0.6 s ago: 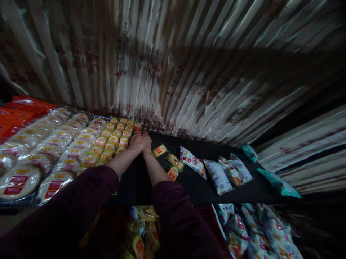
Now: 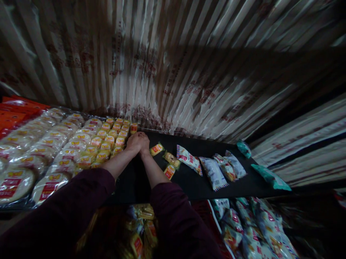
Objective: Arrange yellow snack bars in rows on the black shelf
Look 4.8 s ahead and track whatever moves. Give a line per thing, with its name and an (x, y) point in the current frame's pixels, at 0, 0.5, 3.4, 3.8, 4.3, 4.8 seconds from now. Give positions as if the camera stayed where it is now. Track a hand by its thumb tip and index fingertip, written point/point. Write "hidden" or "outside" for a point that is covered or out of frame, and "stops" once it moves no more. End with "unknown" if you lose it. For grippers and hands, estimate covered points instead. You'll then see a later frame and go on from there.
left hand: (140, 136)/(143, 134) (149, 145)/(151, 145) (119, 249)/(125, 227) (121, 249)/(125, 223) (124, 245)/(129, 217) (123, 231)/(129, 214)
right hand: (137, 137)/(135, 135) (148, 148)/(144, 142) (136, 236)/(138, 214) (135, 246)/(133, 233) (123, 251)/(127, 225) (124, 253)/(128, 215)

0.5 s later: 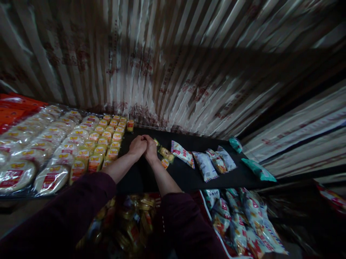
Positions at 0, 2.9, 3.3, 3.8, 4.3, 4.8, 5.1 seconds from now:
yellow snack bar with red label: hidden hidden hidden (126, 216) (126, 216) (125, 217) (129, 224)
left hand: (144, 141)/(146, 140) (116, 236)/(122, 217) (118, 236)/(122, 214) (121, 232)/(125, 208) (120, 218)/(126, 204) (123, 220)/(126, 206) (123, 223)/(127, 204)
right hand: (143, 143)/(140, 138) (133, 225)/(134, 206) (132, 233)/(130, 222) (120, 236)/(124, 215) (121, 235)/(124, 205) (125, 229)/(123, 209) (139, 220)/(133, 203)

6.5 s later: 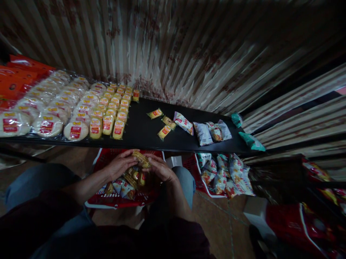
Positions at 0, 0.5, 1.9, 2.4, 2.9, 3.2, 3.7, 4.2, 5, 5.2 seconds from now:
yellow snack bar with red label: (141, 159) (138, 162) (136, 160) (138, 162) (143, 151) (146, 147) (148, 149) (145, 149) (147, 137) (147, 131)
left hand: (137, 158)/(139, 151) (137, 159)/(137, 156) (134, 156)/(131, 154) (135, 161)/(135, 155) (138, 158)/(137, 157) (142, 155)/(140, 155) (145, 153)/(143, 153) (143, 154)/(142, 153) (141, 146)/(141, 144) (141, 141)/(142, 136)
right hand: (149, 159)/(144, 156) (146, 159)/(142, 154) (137, 164)/(134, 159) (146, 161)/(140, 157) (147, 158)/(145, 151) (148, 155)/(146, 150) (150, 154)/(150, 149) (148, 154)/(148, 150) (148, 145)/(146, 139) (149, 136)/(148, 131)

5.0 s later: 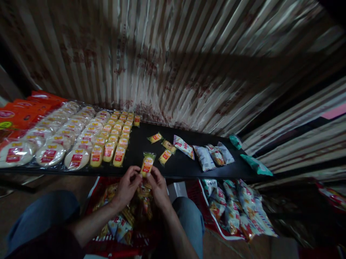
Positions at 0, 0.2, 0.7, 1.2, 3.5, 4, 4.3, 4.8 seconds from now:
yellow snack bar with red label: (147, 165) (147, 158) (145, 138) (141, 130) (137, 124) stops
left hand: (141, 175)/(141, 171) (141, 168)/(142, 163) (141, 151)/(142, 143) (140, 138)/(141, 133) (139, 130)/(140, 126) unknown
right hand: (148, 174)/(146, 167) (149, 164)/(148, 158) (146, 143)/(147, 141) (142, 134)/(144, 133) (139, 130)/(140, 128) (141, 137)/(140, 133) (143, 152)/(139, 148) (136, 194)/(131, 188)

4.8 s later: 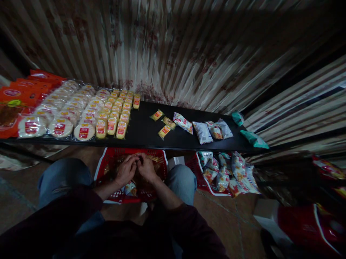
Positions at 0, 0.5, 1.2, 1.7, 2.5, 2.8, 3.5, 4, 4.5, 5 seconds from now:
yellow snack bar with red label: hidden hidden (131, 164) (129, 164) (134, 156) (137, 153) (141, 149) (136, 149) (136, 148) (139, 148)
left hand: (134, 164)/(140, 160) (130, 165)/(134, 159) (131, 160)/(133, 160) (130, 153)/(130, 155) (128, 148)/(130, 150) (134, 151)/(133, 149) (141, 150)/(141, 146) (134, 147)/(138, 143) (135, 149)/(141, 145) (137, 147)/(142, 144)
right hand: (139, 161)/(135, 156) (137, 164)/(134, 159) (138, 160)/(135, 156) (136, 162)/(135, 161) (138, 161)/(141, 161) (140, 159)/(144, 159) (142, 158)/(142, 157) (147, 158)/(144, 155) (143, 161)/(139, 157) (141, 160)/(143, 153)

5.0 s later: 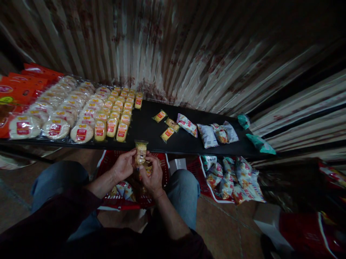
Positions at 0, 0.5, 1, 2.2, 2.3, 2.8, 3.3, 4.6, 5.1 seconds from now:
yellow snack bar with red label: (141, 153) (143, 154) (148, 151) (147, 124) (148, 122) (145, 111) (140, 107) (138, 105) (139, 104)
left hand: (138, 152)/(144, 149) (144, 156)/(143, 148) (144, 156)/(146, 146) (143, 133)/(145, 126) (144, 131)/(145, 124) (143, 122)/(145, 116) (142, 118)/(143, 112) (141, 115)/(141, 108) (141, 115)/(139, 109)
right hand: (142, 166)/(145, 159) (140, 165)/(145, 158) (148, 160)/(149, 154) (149, 130)/(149, 126) (149, 128)/(150, 124) (146, 118)/(147, 114) (143, 112)/(144, 110) (142, 110)/(142, 105) (142, 108)/(144, 102)

